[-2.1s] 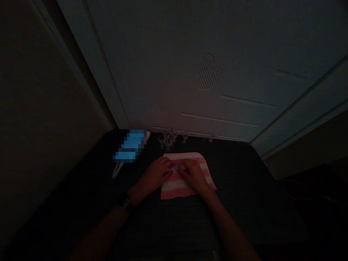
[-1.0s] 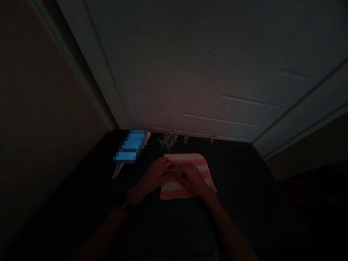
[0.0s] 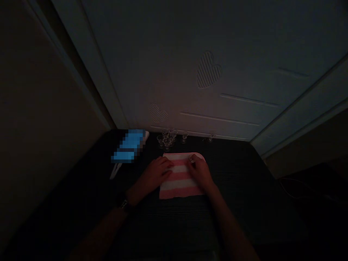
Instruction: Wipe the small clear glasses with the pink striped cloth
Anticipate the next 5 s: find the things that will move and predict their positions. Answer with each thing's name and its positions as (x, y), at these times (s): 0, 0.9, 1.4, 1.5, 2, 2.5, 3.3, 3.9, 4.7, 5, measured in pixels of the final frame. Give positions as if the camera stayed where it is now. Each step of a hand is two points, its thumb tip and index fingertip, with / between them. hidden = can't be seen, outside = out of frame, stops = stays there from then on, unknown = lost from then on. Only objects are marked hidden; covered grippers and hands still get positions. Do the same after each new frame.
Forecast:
small clear glass: (192, 162) (186, 167) (185, 165) (185, 164) (184, 165) (186, 162) (192, 160) (183, 161) (189, 162) (187, 162)
left hand: (172, 171)/(175, 168) (172, 172)/(176, 167) (172, 172)/(176, 168) (172, 172)/(176, 168) (172, 171)/(176, 168) (172, 172)/(176, 168) (172, 171)/(175, 166) (167, 164)/(170, 163) (168, 167)/(172, 163) (172, 172)/(177, 164)
right hand: (190, 162)/(189, 163) (185, 169)/(183, 170) (185, 168)/(182, 166) (186, 168)/(183, 166) (183, 169)/(185, 167) (184, 168)/(186, 166) (188, 163)/(189, 163) (185, 166)/(184, 165) (189, 164)/(185, 161) (187, 165)/(182, 164)

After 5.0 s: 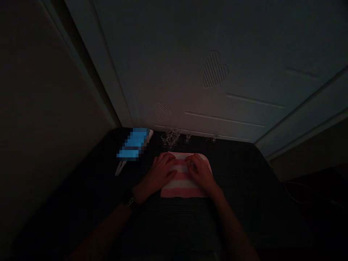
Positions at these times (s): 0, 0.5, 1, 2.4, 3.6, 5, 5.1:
small clear glass: (189, 162) (189, 164) (184, 164) (183, 166) (181, 166) stops
right hand: (190, 165)/(184, 164) (188, 165)/(184, 163) (184, 167)/(183, 165) (184, 168)/(184, 165) (188, 167)/(184, 163) (185, 170)/(183, 166) (185, 169)/(183, 166)

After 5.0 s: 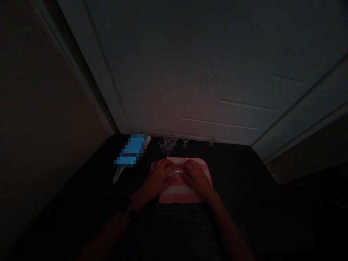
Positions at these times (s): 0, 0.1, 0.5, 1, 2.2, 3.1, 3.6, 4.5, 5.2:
small clear glass: (179, 171) (179, 172) (177, 173) (179, 172) (184, 165) (187, 164) (185, 165) stops
right hand: (183, 176)/(182, 172) (183, 174)/(182, 171) (183, 174)/(181, 170) (183, 174)/(181, 173) (186, 170)/(183, 165) stops

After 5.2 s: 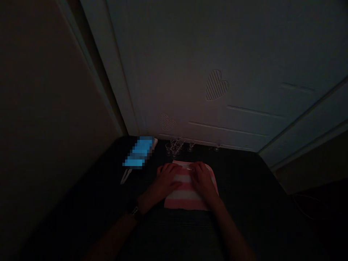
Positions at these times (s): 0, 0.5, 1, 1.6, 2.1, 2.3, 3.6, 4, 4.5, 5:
small clear glass: (190, 169) (192, 170) (191, 169) (189, 170) (187, 172) (188, 172) (186, 171) (187, 173) (184, 174) (192, 172)
left hand: (180, 182)/(183, 170) (181, 183)/(182, 168) (176, 175)/(177, 163) (173, 171)/(176, 168) (173, 172)/(177, 168) (175, 171)/(178, 166) (179, 174)/(183, 170) (179, 175)/(183, 172) (178, 174)/(181, 174) (178, 177)/(182, 176)
right hand: (194, 173)/(190, 167) (192, 174)/(191, 165) (192, 173)/(191, 166) (189, 176)/(187, 169) (190, 176)/(185, 170) (190, 175)/(186, 170) (188, 177)/(186, 170) (189, 176)/(186, 170) (188, 179)/(184, 175) (194, 172)/(191, 169)

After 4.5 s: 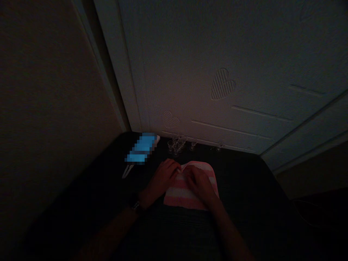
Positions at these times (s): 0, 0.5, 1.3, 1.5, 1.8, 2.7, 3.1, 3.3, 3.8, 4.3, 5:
small clear glass: (185, 172) (193, 170) (194, 171) (195, 173) (195, 176) (194, 172) (190, 174) (186, 176) (187, 171) (197, 171) (193, 171)
right hand: (189, 176)/(185, 173) (195, 170)/(192, 167) (196, 171)/(193, 169) (198, 170)/(194, 172) (196, 171)/(193, 173) (195, 169)/(193, 170) (192, 172)/(191, 171) (190, 174)/(189, 171) (187, 173)/(187, 174) (194, 171)/(196, 174) (193, 171)/(190, 173)

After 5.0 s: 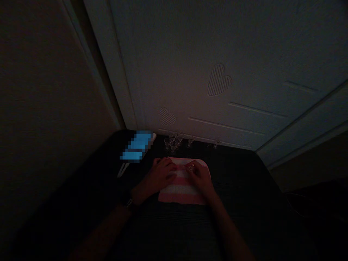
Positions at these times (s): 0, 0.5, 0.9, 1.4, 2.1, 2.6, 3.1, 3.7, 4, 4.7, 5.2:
small clear glass: (190, 168) (187, 169) (192, 170) (194, 170) (185, 171) (182, 171) (183, 166) (192, 166) (189, 167) (187, 167) (185, 167)
left hand: (173, 175)/(177, 172) (176, 174)/(180, 174) (175, 173)/(177, 174) (173, 171)/(177, 171) (180, 177)/(186, 169) (177, 173)/(181, 169) (178, 172)/(182, 167) (173, 170)/(176, 171) (174, 170)/(176, 172) (179, 177)/(183, 174) (180, 176)/(182, 175)
right hand: (189, 167)/(186, 169) (185, 169)/(185, 172) (191, 169)/(192, 171) (193, 169)/(190, 167) (187, 176)/(186, 172) (186, 174)/(185, 173) (185, 175)/(181, 170) (190, 167)/(191, 164) (188, 169)/(188, 162) (186, 172)/(185, 167) (184, 170)/(188, 175)

